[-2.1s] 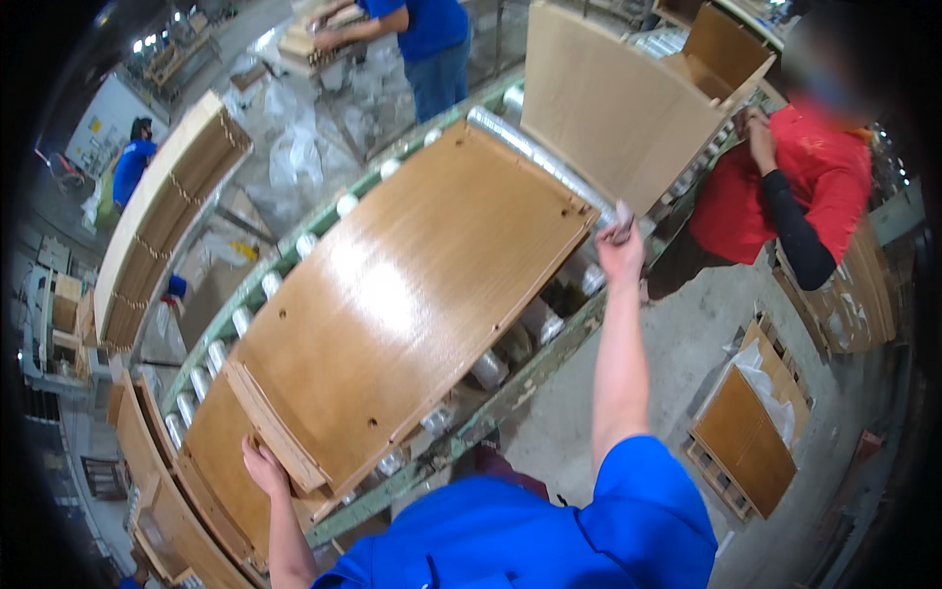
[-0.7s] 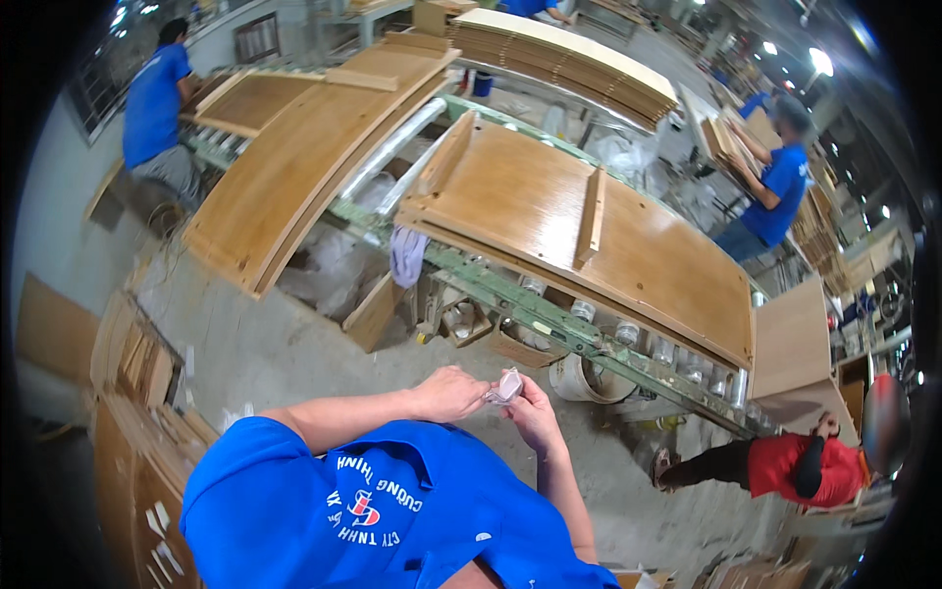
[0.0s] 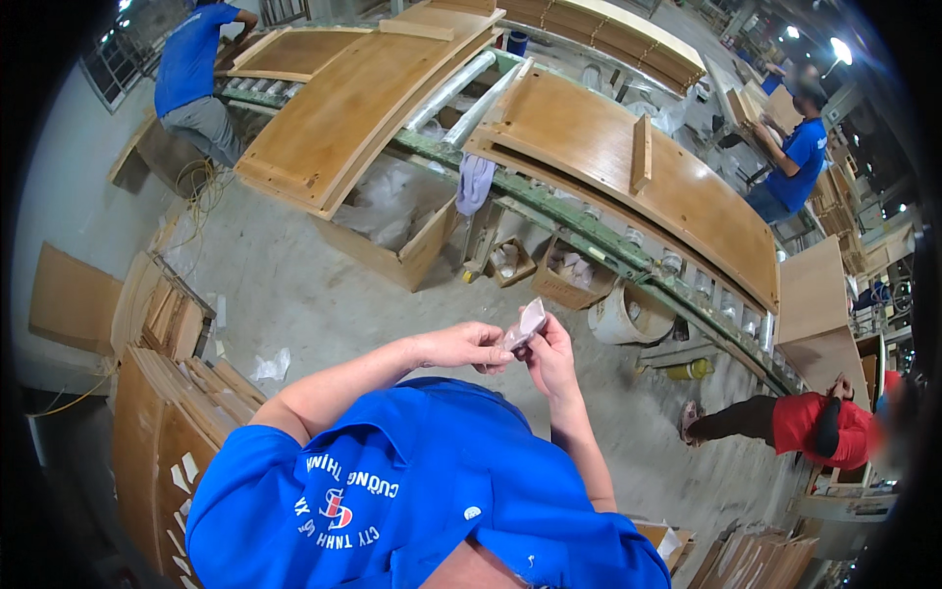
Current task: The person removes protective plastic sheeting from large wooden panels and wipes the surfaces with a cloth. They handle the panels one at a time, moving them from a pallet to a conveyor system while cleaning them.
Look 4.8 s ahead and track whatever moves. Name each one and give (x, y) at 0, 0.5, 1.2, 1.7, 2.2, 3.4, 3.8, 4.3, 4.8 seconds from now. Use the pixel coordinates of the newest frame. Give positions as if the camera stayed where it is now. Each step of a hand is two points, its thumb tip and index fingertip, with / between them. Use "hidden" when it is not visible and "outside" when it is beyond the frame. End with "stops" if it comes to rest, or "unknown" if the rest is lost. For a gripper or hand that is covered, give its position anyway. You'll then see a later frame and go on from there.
small folded pinkish cloth: (525, 324) (401, 341) (542, 363) (604, 368) (622, 397) (625, 408) (620, 393) (617, 392) (615, 385)
left hand: (508, 353)/(511, 359) (385, 354)/(388, 359) (517, 371)/(504, 370) (579, 357)/(574, 380) (588, 388)/(582, 379) (598, 390)/(584, 411) (594, 390)/(588, 402) (589, 394)/(576, 398) (591, 390)/(589, 377)
right hand: (527, 331)/(523, 312) (400, 355)/(401, 326) (535, 372)/(541, 345) (597, 376)/(605, 352) (613, 401)/(619, 390) (617, 416)/(633, 393) (611, 400)/(625, 377) (612, 396)/(625, 378) (610, 386)/(621, 373)

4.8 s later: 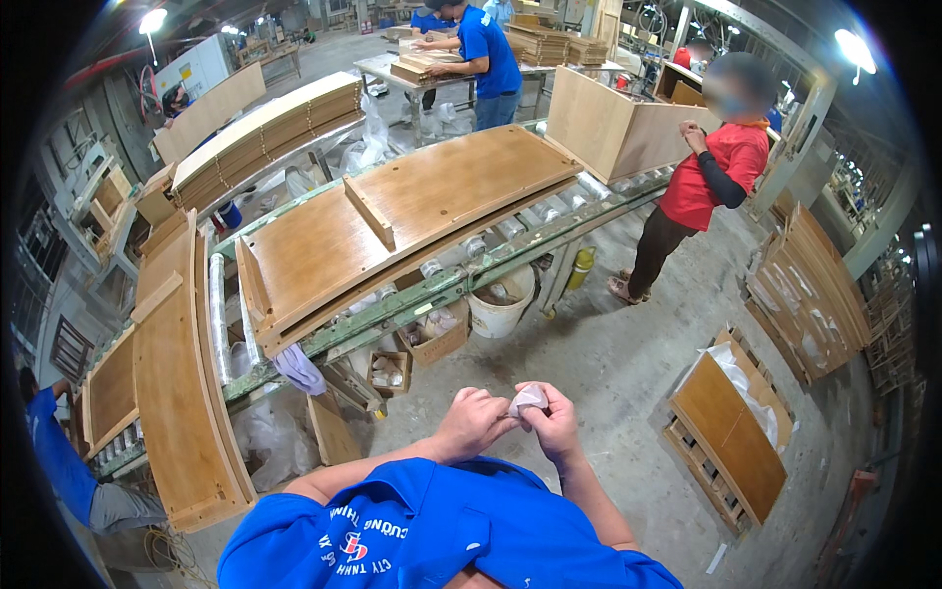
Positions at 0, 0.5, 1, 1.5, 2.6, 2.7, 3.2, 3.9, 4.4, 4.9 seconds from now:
small folded pinkish cloth: (527, 401) (528, 399) (533, 408) (527, 413) (474, 412) (477, 413) (482, 412) (486, 392) (560, 345) (524, 399)
left hand: (517, 424)/(505, 419) (512, 421)/(514, 424) (514, 434)/(520, 443) (518, 437)/(514, 436) (492, 424)/(492, 419) (490, 424)/(490, 424) (501, 421)/(502, 421) (492, 416)/(482, 399) (518, 431)/(515, 407) (520, 418)/(506, 417)
right hand: (524, 407)/(521, 389) (525, 407)/(520, 387) (532, 417)/(522, 393) (524, 421)/(518, 400) (495, 409)/(482, 402) (498, 407)/(487, 401) (509, 409)/(509, 408) (485, 415)/(481, 378) (561, 353)/(542, 332) (533, 393)/(498, 386)

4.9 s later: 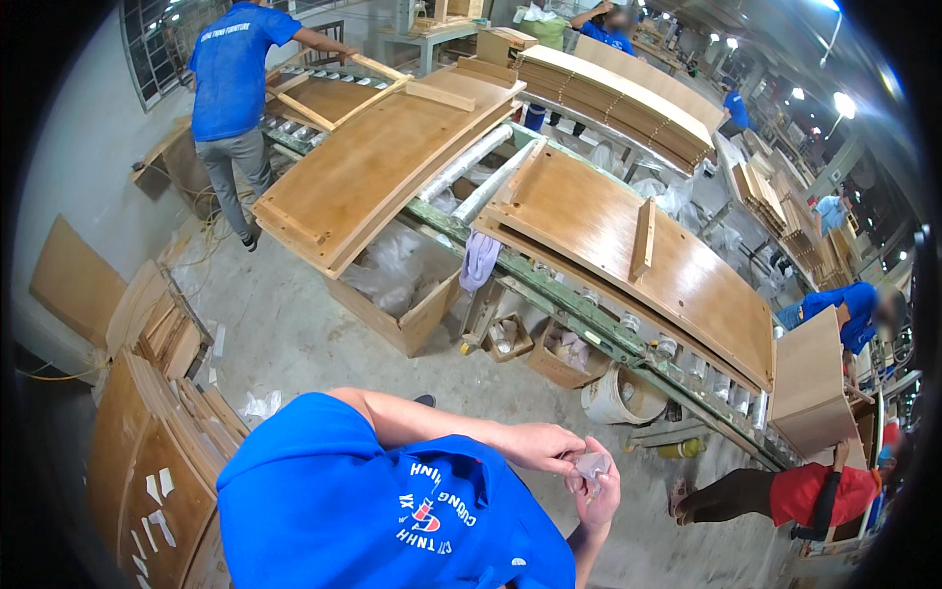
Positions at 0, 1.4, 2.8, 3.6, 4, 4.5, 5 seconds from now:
small folded pinkish cloth: (592, 468) (592, 444) (405, 350) (273, 522) outside (197, 562) (148, 559)
left hand: (575, 475)/(567, 463) (569, 457)/(563, 457) (351, 435)/(348, 431) outside outside outside outside
right hand: (604, 472)/(590, 440) (584, 450)/(591, 429) (404, 348)/(390, 335) (263, 510)/(257, 523) (235, 586)/outside (183, 547)/(188, 565) (135, 542)/(143, 562)

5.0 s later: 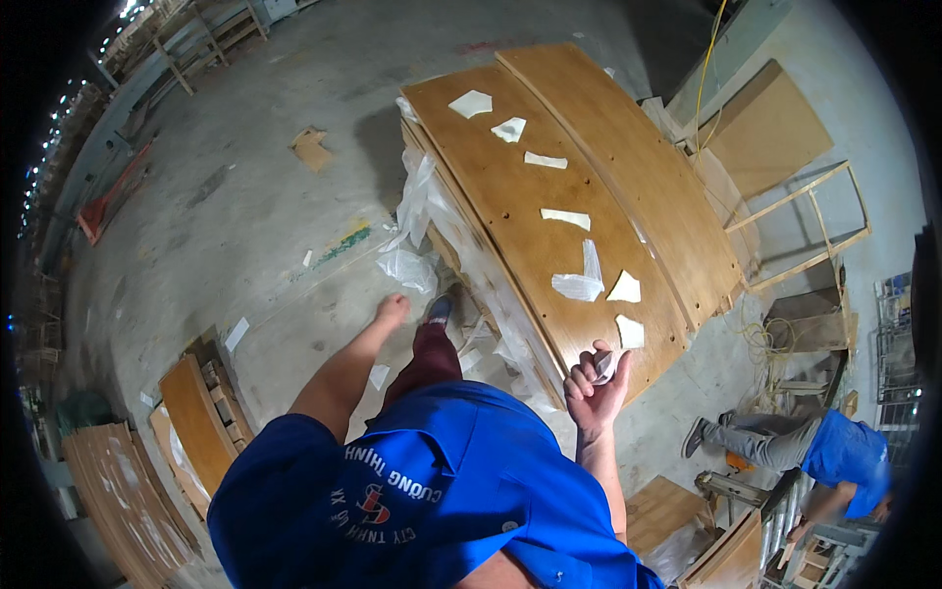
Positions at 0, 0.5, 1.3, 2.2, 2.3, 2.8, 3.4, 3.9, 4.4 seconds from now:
small folded pinkish cloth: (603, 365) (620, 284) (613, 267) (609, 373) (607, 394) (581, 491) (562, 532) (535, 571) outside
bunch of white foam scraps: (565, 218) (565, 218) (524, 149) (573, 240) (591, 263) (614, 311) (647, 327) (632, 339) (630, 462)
left hand: (411, 297)/(409, 302) (449, 125)/(442, 127) (514, 151)/(510, 135) (575, 242)/(578, 232) (589, 258)/(589, 259) (616, 303)/(619, 295) (655, 321)/(652, 317) (629, 341)/(631, 324) (629, 467)/(646, 452)
right hand: (632, 354)/(602, 346) (654, 283)/(619, 260) (651, 277)/(615, 247) (631, 399)/(628, 355) (625, 420)/(625, 377) (593, 513)/(602, 477) (569, 548)/(582, 520) (537, 588)/(555, 568) outside

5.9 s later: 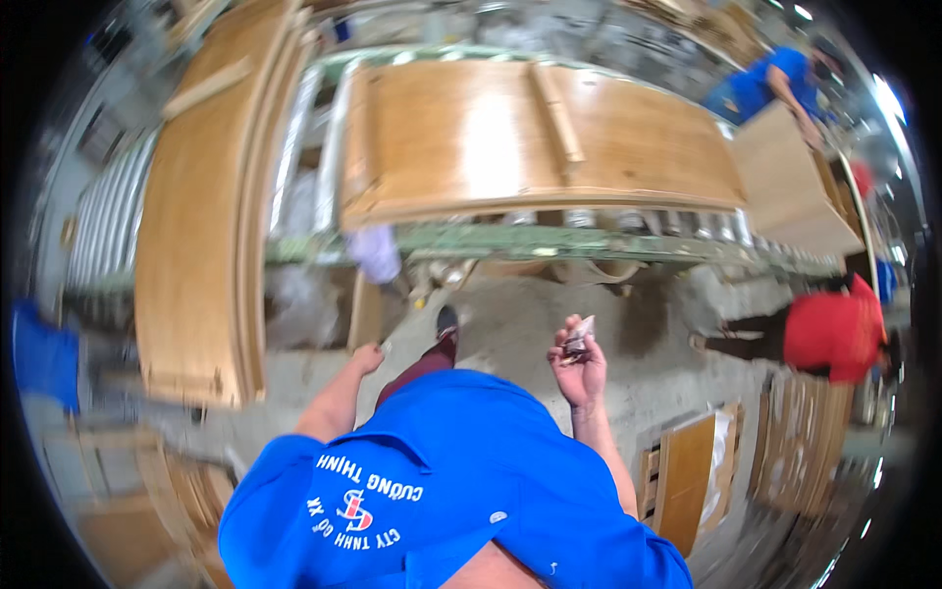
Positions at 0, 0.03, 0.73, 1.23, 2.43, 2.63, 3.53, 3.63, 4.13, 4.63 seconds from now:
small folded pinkish cloth: (578, 337) (585, 335) (629, 317) (676, 422) outside outside outside outside outside outside
left hand: (386, 352)/(383, 351) (397, 344)/(393, 343) (472, 302)/(468, 299) (531, 344)/(526, 338) (709, 481)/(707, 476) (697, 510)/(694, 506) (682, 534)/(678, 528) (689, 536)/(686, 530) (692, 568)/(690, 566) (689, 559)/(691, 554)
right hand: (592, 334)/(580, 317) (600, 330)/(588, 313) (646, 318)/(625, 305) (690, 427)/(678, 412) outside/(663, 588) outside outside outside outside outside

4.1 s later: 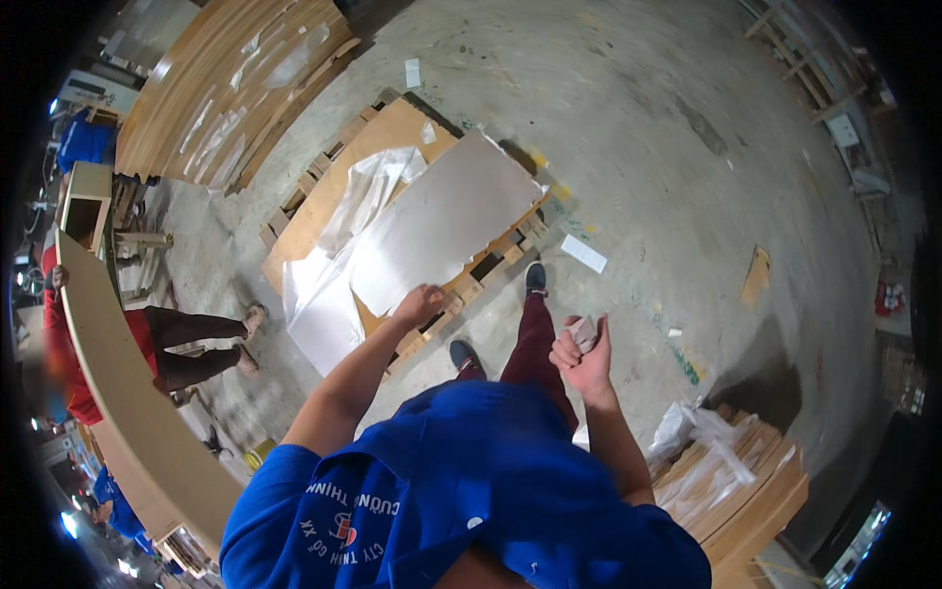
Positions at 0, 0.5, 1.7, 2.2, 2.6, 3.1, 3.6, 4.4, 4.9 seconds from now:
small folded pinkish cloth: (583, 334) (603, 245) (601, 241) (530, 240) (480, 283) (486, 299) (465, 286) (461, 290) (442, 279)
white protective sheet: (439, 224) (439, 224) (407, 267) (350, 478) (367, 363) (369, 280) (361, 363) (351, 331) (341, 462)
long crumpled white protective sheet: (358, 209) (358, 209) (358, 209) (358, 209) (358, 209) (358, 209) (358, 209) (340, 243) (342, 279)
left hand: (440, 301)/(441, 293) (458, 202)/(449, 199) (426, 259)/(409, 251) (318, 482)/(314, 486) (328, 314)/(323, 313) (333, 276)/(326, 273) (313, 403)/(309, 402) (304, 288)/(299, 288) (348, 479)/(351, 484)
right hand: (604, 314)/(570, 324) (614, 230)/(586, 241) (614, 230)/(592, 238) (539, 220)/(517, 237) (487, 260)/(469, 284) (495, 280)/(475, 300) (471, 268)/(453, 289) (467, 274)/(451, 292) (443, 261)/(431, 284)

